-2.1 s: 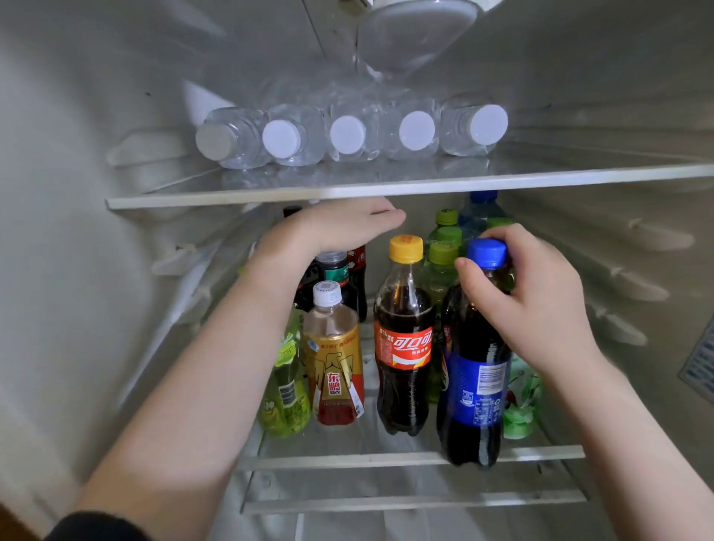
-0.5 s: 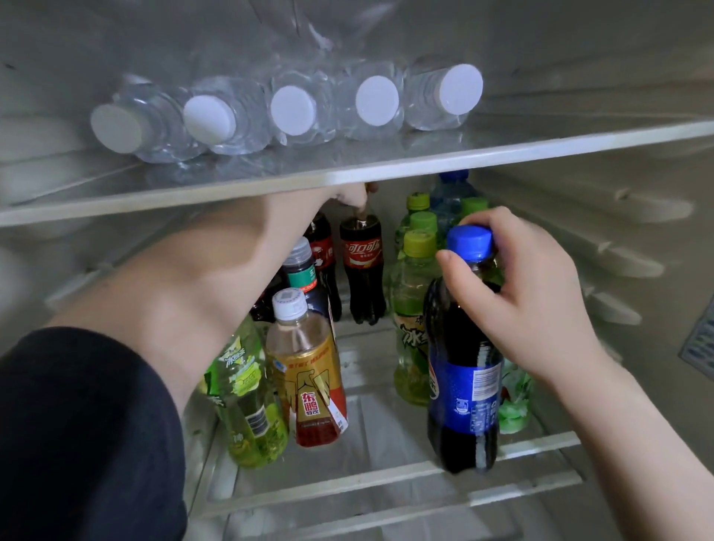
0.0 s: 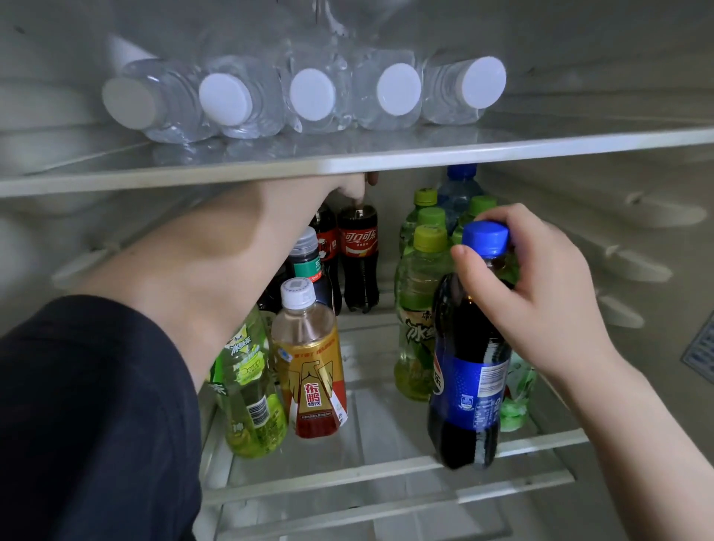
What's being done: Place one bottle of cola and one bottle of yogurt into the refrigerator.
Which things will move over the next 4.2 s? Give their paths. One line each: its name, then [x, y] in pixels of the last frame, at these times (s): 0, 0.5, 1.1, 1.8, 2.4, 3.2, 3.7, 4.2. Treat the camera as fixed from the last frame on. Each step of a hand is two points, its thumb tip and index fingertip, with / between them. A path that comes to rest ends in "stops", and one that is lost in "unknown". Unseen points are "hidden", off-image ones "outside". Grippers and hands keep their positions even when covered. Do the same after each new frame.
Pepsi bottle with blue cap: [470, 348] [473, 363] [484, 365] [382, 344] [362, 293] [360, 288] stops
iced green tea bottle with yellow cap and lemon label: [421, 316] [421, 316] [421, 316] [421, 316] [421, 316] [426, 325] [462, 333] [466, 334]
pale green tea bottle with green cap: [431, 220] [431, 220] [431, 220] [431, 220] [431, 220] [431, 220] [431, 220] [423, 290]
wide green bottle with red picture on label: [517, 388] [517, 388] [525, 388] [514, 364] [522, 352] [526, 358] stops
right hand: [460, 248]/[472, 238] [477, 236]/[468, 241] [541, 264]/[491, 253] [523, 286]/[500, 258] [524, 271]/[540, 226] [404, 305]/[434, 215] [429, 277]/[454, 205] [410, 232]/[437, 225]

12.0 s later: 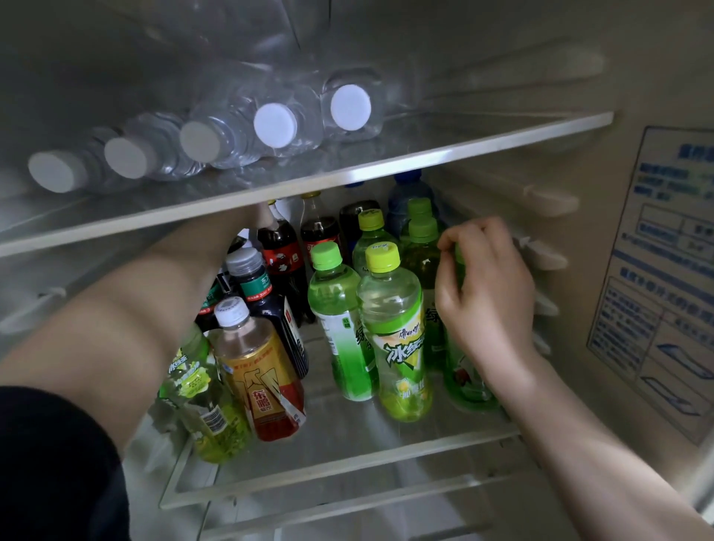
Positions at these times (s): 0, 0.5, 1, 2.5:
green tea bottle with green cap: [418, 212] [418, 212] [418, 212] [418, 249]
dark green tea bottle with lime cap: [371, 245] [371, 245] [371, 245] [366, 268]
right hand: [451, 257]/[445, 246] [451, 255]/[445, 244] [451, 257]/[445, 244] [404, 228]/[419, 202]

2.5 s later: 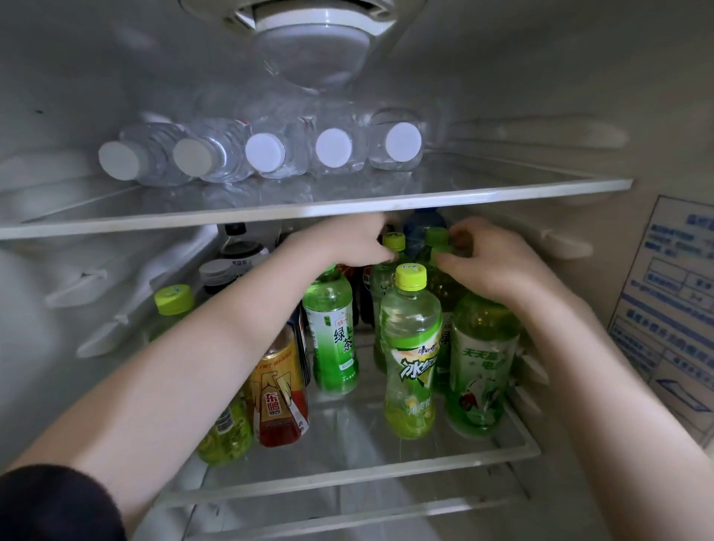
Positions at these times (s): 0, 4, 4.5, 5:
green tea bottle with green cap: [440, 273] [358, 326] stops
dark green tea bottle with lime cap: [388, 284] hidden hidden [453, 253]

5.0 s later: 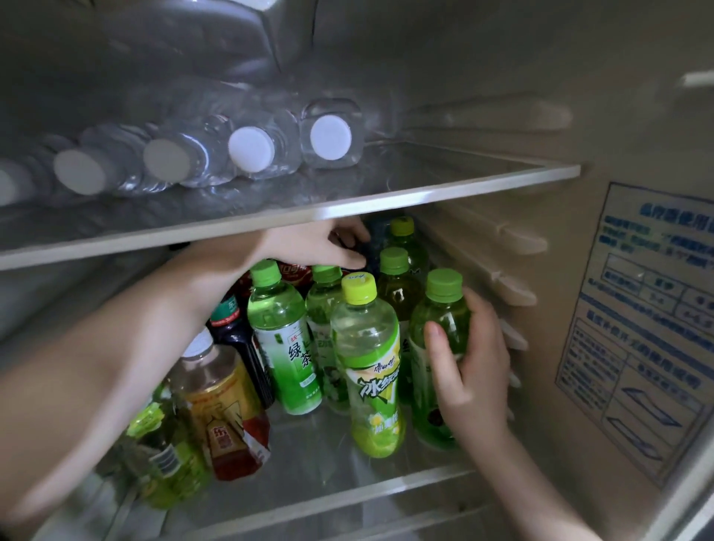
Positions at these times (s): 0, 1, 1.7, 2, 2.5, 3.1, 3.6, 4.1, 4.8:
pale green tea bottle with green cap: [283, 339] [283, 339] [283, 339] [283, 339] [283, 339] [287, 330] [290, 325] [292, 315] [273, 298]
green tea bottle with green cap: [326, 335] [328, 320] [322, 306] [325, 300] [314, 302] stops
left hand: [361, 262]/[369, 240] [340, 280]/[341, 255] [343, 277]/[334, 233] [354, 270]/[338, 230] [335, 277]/[313, 241] [288, 318]/[294, 279] [284, 313]/[295, 259] [285, 302]/[300, 247] [406, 332]/[378, 267]

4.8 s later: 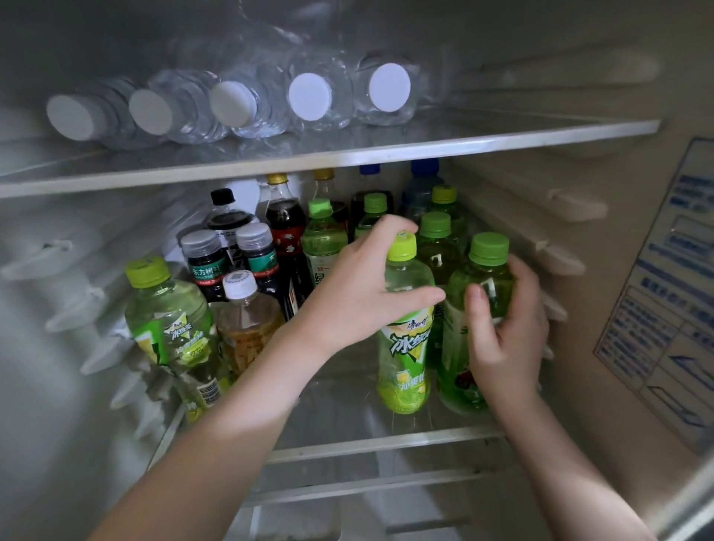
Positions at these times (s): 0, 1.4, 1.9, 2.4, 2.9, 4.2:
iced green tea bottle with yellow cap and lemon label: [405, 327] [323, 319] stops
amber green tea bottle with green cap: [440, 271] [434, 295] [389, 295] [404, 302] stops
dark green tea bottle with lime cap: [452, 222] [452, 222] [452, 222] [452, 222] [445, 257] [444, 254]
wide green bottle with red picture on label: [474, 323] [491, 341] [498, 340] [505, 339] [499, 333] [492, 332]
left hand: [447, 291]/[422, 227] [449, 281]/[415, 240] [400, 284]/[354, 235] [431, 223]/[416, 177] [454, 208]/[453, 179] unknown
right hand: [480, 284]/[499, 250] [483, 302]/[508, 268] [494, 298]/[522, 265] [508, 296]/[525, 256] [497, 289]/[512, 250] [493, 289]/[502, 254]

